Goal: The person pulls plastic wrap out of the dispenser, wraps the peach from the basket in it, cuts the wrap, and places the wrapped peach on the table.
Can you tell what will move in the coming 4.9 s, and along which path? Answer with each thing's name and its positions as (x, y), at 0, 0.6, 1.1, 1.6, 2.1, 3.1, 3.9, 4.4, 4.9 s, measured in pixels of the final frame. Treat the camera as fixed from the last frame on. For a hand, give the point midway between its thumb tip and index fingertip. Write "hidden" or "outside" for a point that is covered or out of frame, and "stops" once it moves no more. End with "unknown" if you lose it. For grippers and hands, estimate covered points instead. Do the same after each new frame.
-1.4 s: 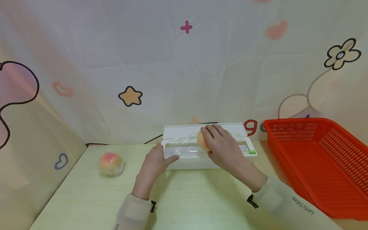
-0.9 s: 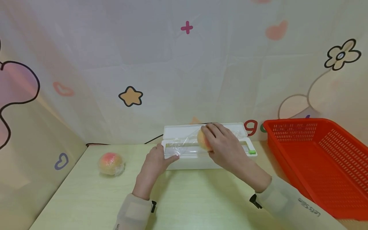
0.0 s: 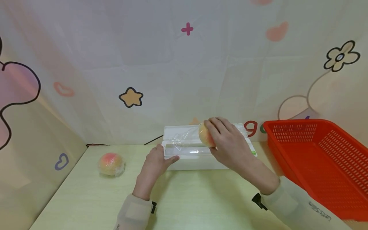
yellow-pink peach: (209, 134) (211, 132) (211, 130) (214, 135) (216, 158) (213, 176) (210, 174) (210, 168) (211, 164)
clear plastic wrap sheet: (186, 138) (187, 137) (187, 137) (188, 141) (189, 159) (191, 173) (191, 173) (191, 169) (191, 166)
right hand: (207, 134) (209, 132) (209, 131) (212, 135) (214, 156) (210, 175) (208, 171) (207, 162) (209, 163)

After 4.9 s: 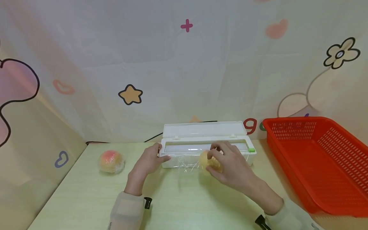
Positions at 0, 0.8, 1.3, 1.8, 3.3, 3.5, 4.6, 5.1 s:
yellow-pink peach: (210, 161) (209, 153) (208, 150) (207, 146) (208, 139) (209, 139) (210, 141) (211, 142)
clear plastic wrap sheet: (190, 163) (189, 157) (188, 151) (187, 146) (189, 137) stops
right hand: (208, 161) (205, 157) (205, 151) (205, 147) (208, 137) (208, 137) (210, 138) (211, 139)

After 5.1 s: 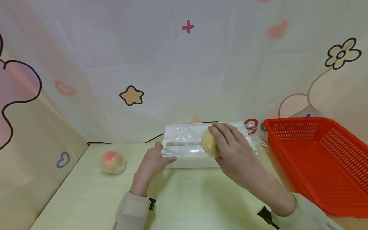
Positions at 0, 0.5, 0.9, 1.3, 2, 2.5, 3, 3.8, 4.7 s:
yellow-pink peach: (212, 142) (215, 146) (216, 156) (216, 169) (213, 185) (210, 184) (208, 180) (211, 176) (232, 191)
clear plastic wrap sheet: (191, 139) (193, 140) (193, 148) (193, 163) (192, 177) (191, 177) (190, 180) (194, 178) (229, 174)
left hand: (171, 152) (171, 151) (170, 151) (170, 152) (170, 152) (169, 152) (168, 152) (194, 157) (206, 166)
right hand: (212, 140) (214, 141) (215, 150) (214, 162) (211, 182) (209, 181) (207, 177) (208, 173) (238, 158)

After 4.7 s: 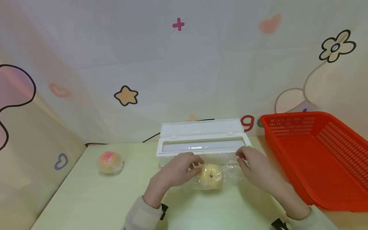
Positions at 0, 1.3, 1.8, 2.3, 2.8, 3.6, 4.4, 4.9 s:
clear plastic wrap sheet: (225, 171) (235, 181) stops
left hand: (202, 164) (226, 148) (241, 146) (243, 147) (244, 150) (242, 151) (228, 148) (214, 146)
right hand: (234, 155) (242, 146) stops

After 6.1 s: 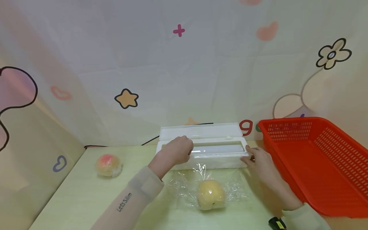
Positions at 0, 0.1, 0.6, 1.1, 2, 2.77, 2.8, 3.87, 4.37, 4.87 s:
clear plastic wrap sheet: (200, 182) (200, 182) (200, 182) (200, 182) (200, 182) (227, 184) (227, 184) (228, 189) stops
left hand: (185, 151) (184, 152) (178, 153) (177, 154) (163, 154) (213, 191) (213, 191) (210, 186) stops
right hand: (241, 150) (241, 150) (241, 150) (241, 150) (242, 150) (241, 148) (241, 148) (244, 145) stops

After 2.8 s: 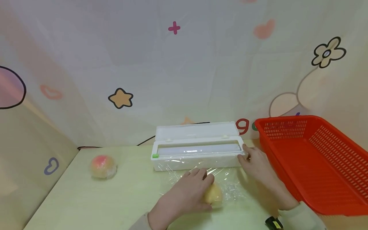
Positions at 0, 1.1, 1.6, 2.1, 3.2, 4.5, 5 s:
yellow-pink peach: (210, 194) (209, 194) (208, 194) (207, 196) (206, 194) (203, 189) (203, 189)
clear plastic wrap sheet: (225, 185) (226, 189) (225, 189) (225, 188) (213, 187) (201, 189) (193, 191)
left hand: (210, 192) (207, 186) (205, 186) (205, 188) (203, 182) (202, 177) (199, 176)
right hand: (238, 148) (241, 144) (241, 144) (243, 142) (213, 166) (207, 182) (203, 184)

